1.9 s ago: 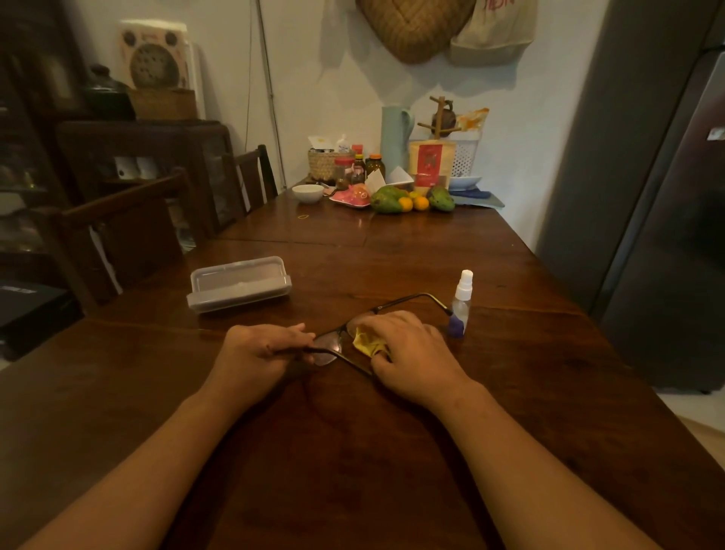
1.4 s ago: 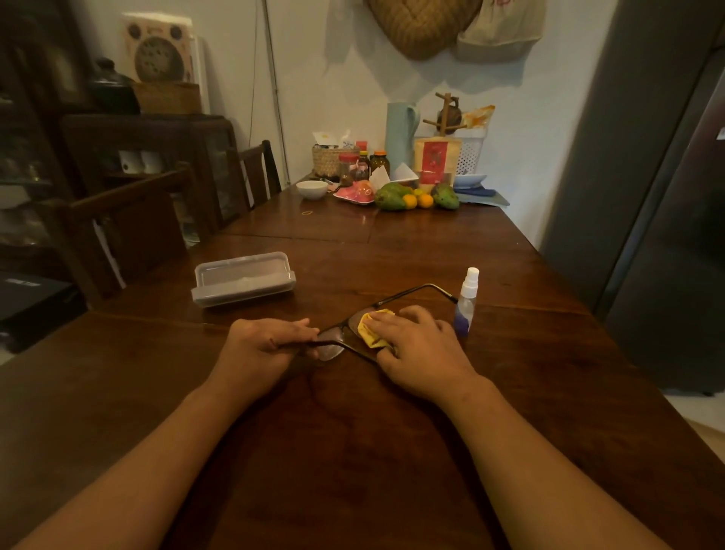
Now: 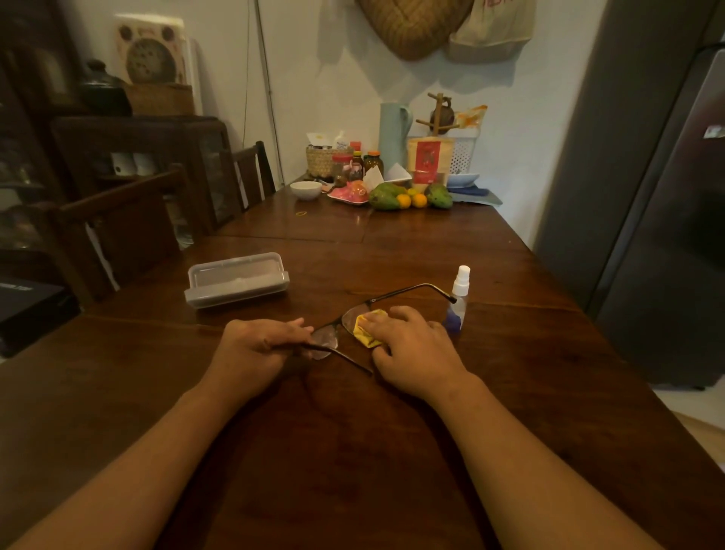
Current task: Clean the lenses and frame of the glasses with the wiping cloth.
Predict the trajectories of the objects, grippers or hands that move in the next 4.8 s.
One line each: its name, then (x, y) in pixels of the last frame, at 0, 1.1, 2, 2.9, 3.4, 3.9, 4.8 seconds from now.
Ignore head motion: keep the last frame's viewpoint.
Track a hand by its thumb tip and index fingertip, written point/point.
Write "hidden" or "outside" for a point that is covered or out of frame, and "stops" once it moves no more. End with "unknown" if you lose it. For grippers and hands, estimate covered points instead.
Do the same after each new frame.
dark-framed eyeglasses: (338, 325) (334, 323) (343, 322) (330, 336) (317, 300) (316, 303) (310, 317)
yellow wiping cloth: (367, 329) (365, 334) (402, 294) (396, 291) (380, 288) (335, 299) (335, 295)
left hand: (301, 354)/(311, 337) (298, 359)/(317, 341) (321, 321)/(352, 318) (319, 340)/(335, 320) (316, 307)/(321, 291) stops
right hand: (373, 342)/(357, 312) (359, 312)/(346, 305) (406, 265)/(392, 254) (398, 266)/(382, 259) (385, 284)/(372, 264) (349, 323)/(330, 295) (349, 330)/(330, 295)

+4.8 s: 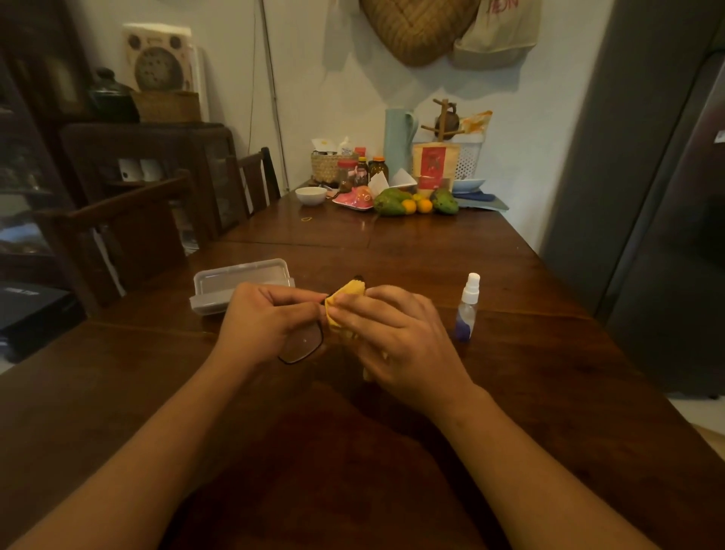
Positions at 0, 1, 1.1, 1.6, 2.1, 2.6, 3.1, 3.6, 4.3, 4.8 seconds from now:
dark-framed eyeglasses: (317, 325) (329, 309) (327, 308) (327, 309) (329, 309) (334, 310) (322, 328) (332, 312) stops
yellow wiping cloth: (342, 303) (359, 314) (352, 312) (349, 317) (363, 311) (357, 304) (352, 299) (359, 312) (375, 335) (363, 350)
right hand: (356, 339)/(338, 303) (374, 332)/(356, 295) (368, 336)/(349, 297) (364, 339)/(344, 302) (381, 333)/(361, 299) (369, 337)/(352, 295) (365, 336)/(341, 296) (375, 333)/(348, 311) (380, 310)/(371, 290) (375, 310)/(351, 313)

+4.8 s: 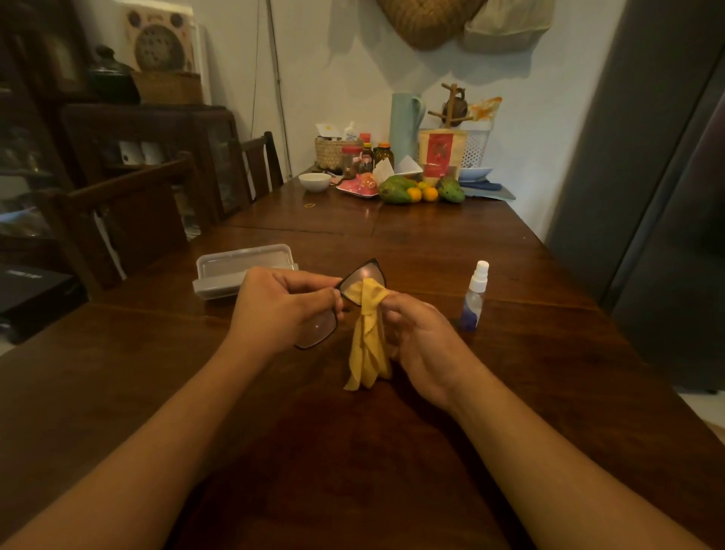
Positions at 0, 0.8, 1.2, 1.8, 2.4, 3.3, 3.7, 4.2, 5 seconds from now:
dark-framed eyeglasses: (341, 293) (344, 293) (341, 291) (338, 292) (340, 290) (334, 297) (338, 300) (324, 286) (331, 282)
yellow wiping cloth: (368, 337) (367, 345) (366, 341) (385, 321) (358, 284) (361, 330) (366, 339) (334, 357) (301, 361)
left hand: (333, 291)/(341, 286) (337, 295)/(345, 287) (335, 294)/(341, 283) (331, 291)/(339, 280) (333, 293)/(341, 285) (332, 296)/(338, 290) (338, 290)/(343, 289) (322, 273)/(325, 283) (326, 277)/(326, 281)
right hand: (381, 296)/(357, 299) (383, 304)/(354, 311) (378, 303)/(354, 296) (389, 286)/(386, 265) (364, 320)/(352, 268) (362, 315)/(353, 271) (368, 303)/(361, 286) (342, 339)/(325, 303) (320, 358)/(294, 308)

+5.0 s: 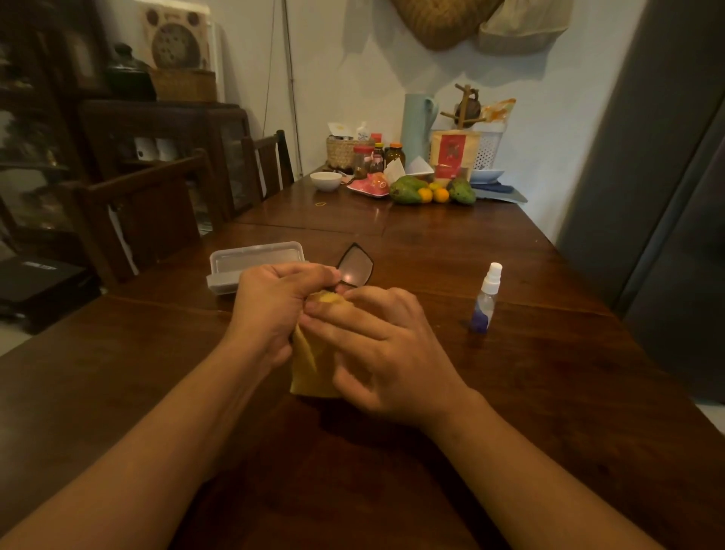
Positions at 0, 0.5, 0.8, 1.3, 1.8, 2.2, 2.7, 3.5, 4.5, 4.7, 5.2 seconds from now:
yellow wiping cloth: (314, 357) (322, 352) (332, 357) (336, 354) (331, 354) (335, 364) (332, 366) (322, 373) (320, 374) (336, 360) (330, 362)
right hand: (333, 355)/(308, 304) (344, 343)/(326, 292) (359, 337)/(337, 299) (360, 337)/(339, 297) (357, 338)/(335, 294) (367, 342)/(341, 312) (366, 346)/(339, 314) (355, 353)/(328, 321) (347, 356)/(324, 319) (362, 340)/(340, 297) (358, 339)/(334, 295)

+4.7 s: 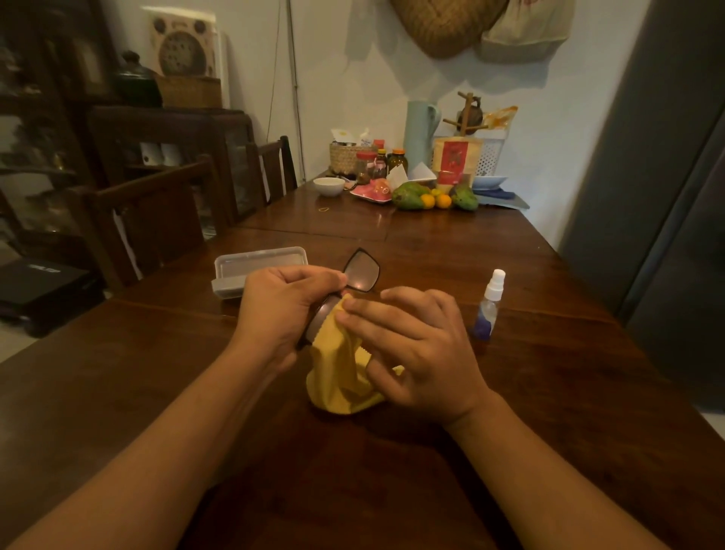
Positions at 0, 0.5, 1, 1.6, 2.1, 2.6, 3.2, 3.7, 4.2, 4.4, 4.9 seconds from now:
dark-framed eyeglasses: (347, 286) (349, 285) (353, 286) (335, 320) (329, 345) (338, 359) (346, 315) (361, 313) (354, 308) (362, 305) (367, 299)
yellow wiping cloth: (340, 365) (334, 367) (330, 369) (381, 352) (387, 355) (406, 347) (408, 343) (386, 361) (376, 357) (383, 361) (385, 361)
left hand: (344, 279)/(344, 283) (345, 280)/(346, 283) (347, 283)/(348, 284) (343, 312)/(344, 305) (333, 336)/(341, 336) (376, 315)/(364, 330) (317, 276)/(338, 262) (341, 283)/(362, 275) (341, 282)/(356, 274) stops
right hand: (366, 346)/(345, 303) (362, 345)/(339, 301) (352, 356)/(326, 309) (416, 310)/(404, 298) (419, 308)/(411, 303) (433, 297)/(425, 293) (416, 292)/(415, 278) (374, 318)/(368, 307) (361, 337)/(356, 300) (375, 328)/(371, 311) (376, 331)/(358, 305)

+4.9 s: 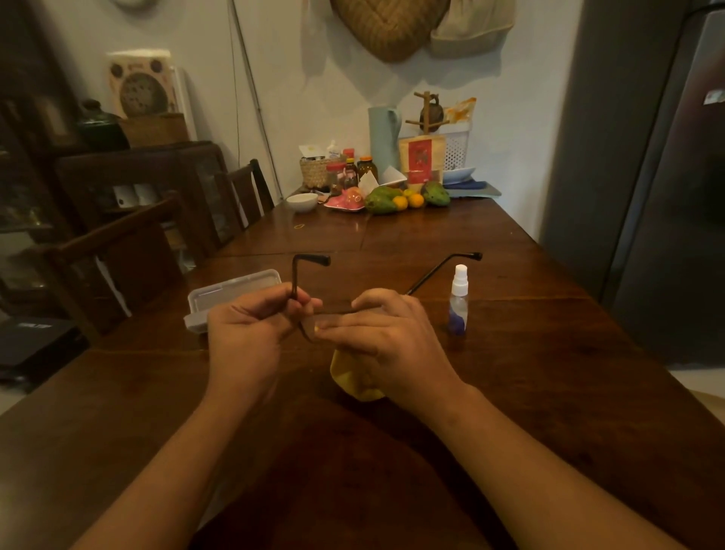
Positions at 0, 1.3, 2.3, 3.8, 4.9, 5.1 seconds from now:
dark-framed eyeglasses: (326, 315) (335, 300) (330, 302) (339, 300) (340, 316) (331, 318)
yellow wiping cloth: (356, 374) (364, 361) (369, 353) (382, 352) (348, 373) (344, 373)
left hand: (297, 302)/(306, 292) (276, 301)/(289, 287) (266, 293)/(276, 279) (279, 307)/(293, 295) (291, 310)/(305, 290) (294, 313)/(306, 288)
right hand: (344, 345)/(322, 322) (368, 323)/(351, 305) (373, 328)/(355, 296) (380, 314)/(373, 303) (342, 347)/(331, 329) (337, 360)/(319, 333)

